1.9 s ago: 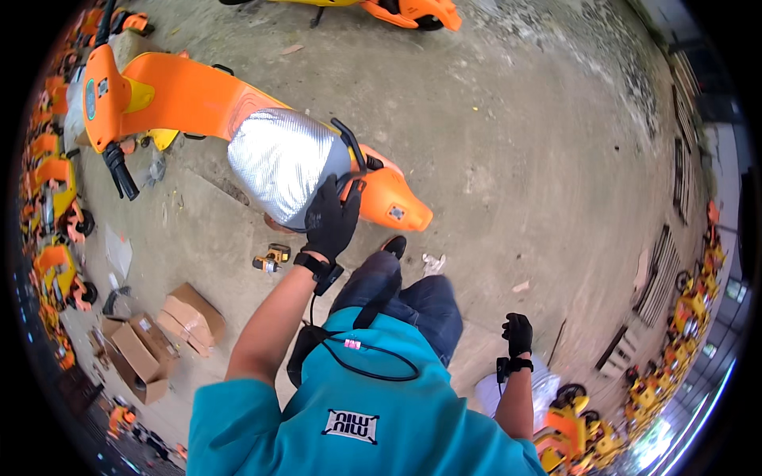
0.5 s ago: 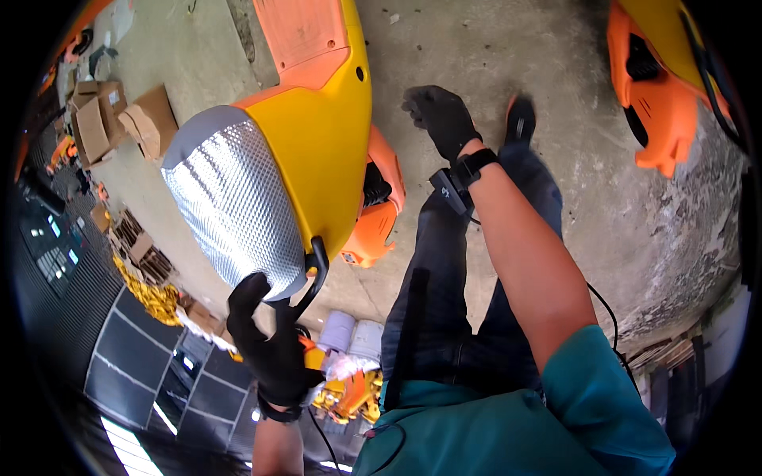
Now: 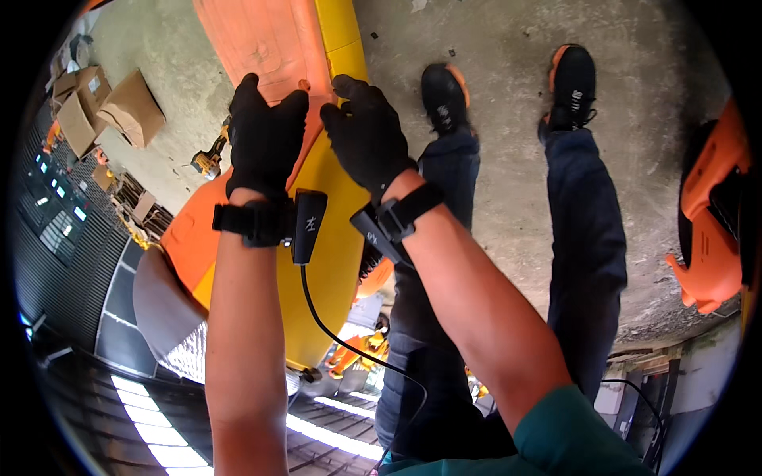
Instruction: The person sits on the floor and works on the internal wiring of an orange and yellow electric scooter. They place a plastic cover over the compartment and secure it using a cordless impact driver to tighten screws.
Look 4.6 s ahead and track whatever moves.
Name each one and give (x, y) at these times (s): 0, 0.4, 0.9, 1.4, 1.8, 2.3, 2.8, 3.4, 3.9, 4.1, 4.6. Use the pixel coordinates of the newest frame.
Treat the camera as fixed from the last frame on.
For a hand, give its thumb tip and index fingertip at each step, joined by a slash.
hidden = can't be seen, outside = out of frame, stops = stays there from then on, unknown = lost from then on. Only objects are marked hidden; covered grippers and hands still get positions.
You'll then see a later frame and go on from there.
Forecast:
left hand: (297, 95)/(260, 82) (331, 91)/(287, 67) (325, 82)/(278, 48) (324, 84)/(280, 36) (328, 84)/(278, 36) (357, 166)/(302, 126) (323, 385)/(307, 365) (418, 331)/(416, 323) (415, 339)/(418, 333) (426, 337)/(426, 332) (371, 334)/(374, 331)
right hand: (331, 109)/(341, 89) (338, 115)/(337, 91) (340, 110)/(334, 95) (359, 122)/(346, 107) (371, 83)/(367, 78) (416, 39)/(414, 42) (438, 69)/(446, 73) (511, 241)/(510, 239) (373, 334)/(376, 329) (346, 315)/(351, 311) (313, 201)/(316, 198)

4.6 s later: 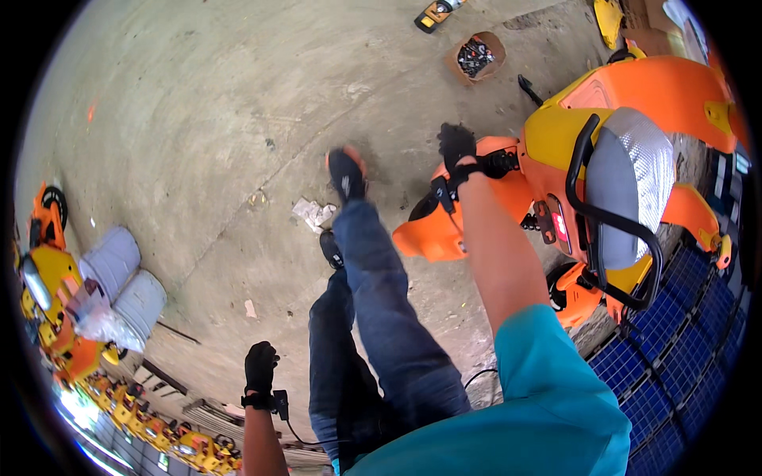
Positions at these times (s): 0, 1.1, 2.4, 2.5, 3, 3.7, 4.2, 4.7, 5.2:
small cardboard box of screws: (476, 56) (436, 76) (477, 328) (503, 339) (572, 338) (616, 289) (613, 249) (580, 213) (568, 205)
left hand: (271, 349)/(271, 345) (284, 176)/(285, 177) (390, 330)/(403, 277) (424, 340)/(432, 291) (522, 330)/(522, 311) (577, 284)/(573, 257) (588, 250)/(581, 219) (655, 247)/(660, 233) (669, 220)/(650, 218)
right hand: (441, 134)/(443, 135) (410, 115)/(409, 111) (506, 308)/(518, 293) (508, 316)/(514, 298) (554, 333)/(558, 321) (584, 302)/(586, 289) (578, 262)/(572, 256) (570, 235)/(566, 231) (558, 228)/(554, 227)

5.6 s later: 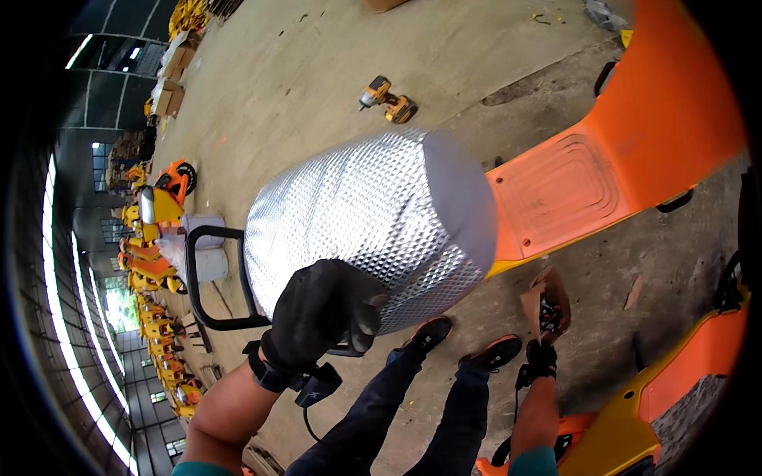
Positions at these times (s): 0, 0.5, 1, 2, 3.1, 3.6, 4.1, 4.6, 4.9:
small cardboard box of screws: (547, 307) (544, 331) (535, 312) stops
thin metal screwdriver bit: hidden hidden hidden (260, 29) (260, 29) (234, 85) (225, 185) (261, 326) (247, 334)
left hand: (342, 283)/(369, 287) (400, 307)/(425, 322) (234, 355)/(233, 355) (208, 173)/(212, 176) (221, 104)/(223, 109) (226, 83)/(233, 78) (200, 182)/(206, 184) (238, 323)/(249, 327) (315, 385)/(330, 386)
right hand: (536, 341)/(537, 340) (484, 368)/(491, 368) (312, 325)/(318, 322) (291, 69)/(298, 70) (296, 91)/(308, 90) (235, 86)/(238, 87) (202, 200)/(206, 198) (250, 323)/(252, 321) (234, 332)/(235, 336)

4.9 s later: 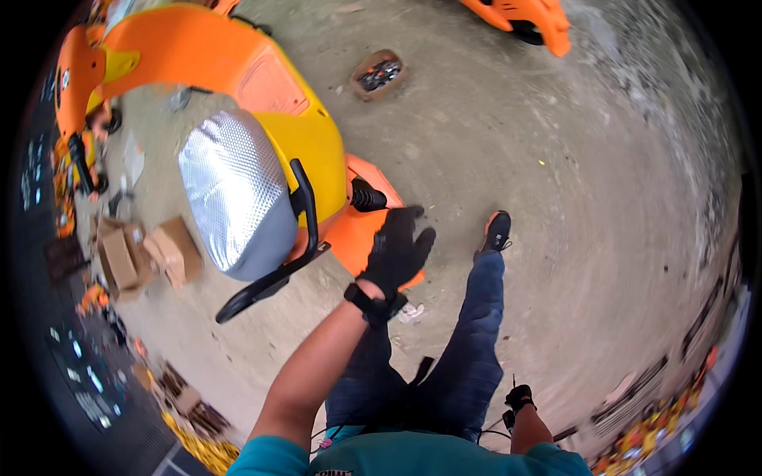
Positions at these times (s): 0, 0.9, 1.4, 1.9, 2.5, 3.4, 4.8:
thin metal screwdriver bit: (514, 381) (394, 95) (328, 126) (323, 126) (323, 124) (321, 129) (330, 133)
left hand: (427, 233)/(419, 214) (279, 60)/(285, 63) (315, 116)/(283, 120) (314, 113)/(288, 112) (314, 114)/(288, 113) (314, 116)/(288, 109) (305, 119)/(295, 123)
right hand: (516, 398)/(521, 397) (407, 89)/(404, 93) (336, 98)/(338, 105) (330, 95)/(331, 99) (327, 92)/(325, 93) (323, 96)/(325, 99) (320, 116)/(327, 125)

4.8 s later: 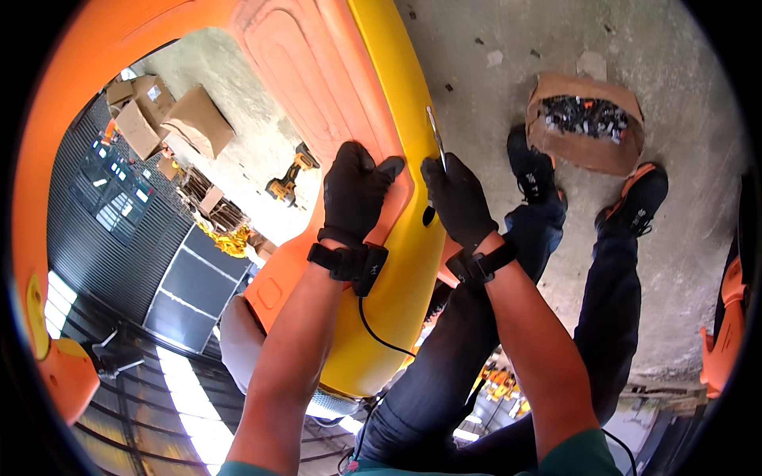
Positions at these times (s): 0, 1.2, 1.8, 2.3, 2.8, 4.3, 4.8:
thin metal screwdriver bit: (436, 137) (429, 19) (387, 38) (412, 48) (674, 208) hidden hidden
left hand: (394, 157)/(370, 171) (334, 3)/(319, 36) (321, 14)/(305, 47) (336, 1)/(322, 33) (297, 342)/(268, 300) (291, 383)/(305, 388) (279, 376)/(298, 376)
right hand: (427, 161)/(434, 175) (429, 65)/(438, 89) (382, 57)/(394, 82) (412, 71)/(427, 91) (667, 224)/(663, 217) unknown

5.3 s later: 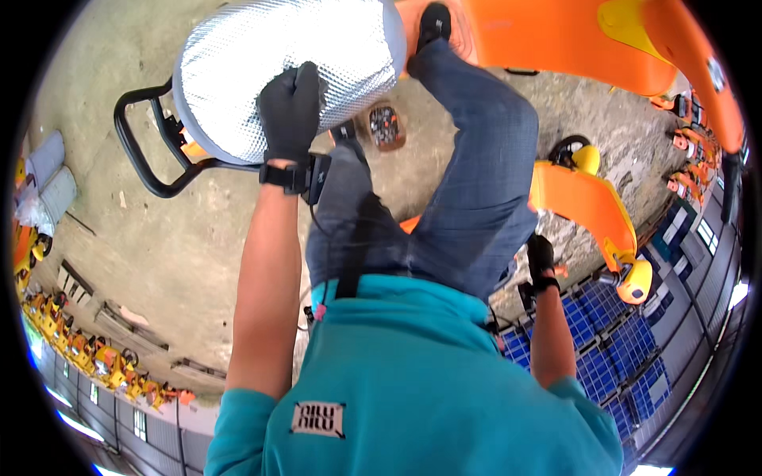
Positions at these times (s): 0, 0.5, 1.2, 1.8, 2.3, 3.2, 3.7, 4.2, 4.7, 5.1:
thin metal screwdriver bit: (531, 225) (513, 234) (502, 223) hidden hidden (466, 223) (471, 219) (476, 215) (405, 175) (388, 167)
left hand: (315, 80)/(321, 98) (308, 63)/(318, 82) (300, 69)/(312, 90) (302, 87)/(311, 108) (284, 84)/(297, 105) (294, 80)/(308, 101) (294, 82)/(307, 103) (291, 72)/(304, 95) (263, 87)/(262, 78) (322, 131)/(323, 127)
right hand: (524, 253)/(522, 257) (513, 235)/(503, 246) (501, 231)/(495, 243) (487, 228)/(482, 240) (476, 243)/(472, 252) (467, 227)/(461, 241) (470, 227)/(461, 234) (472, 226)/(470, 229) (404, 179)/(401, 184) (390, 173)/(389, 174)

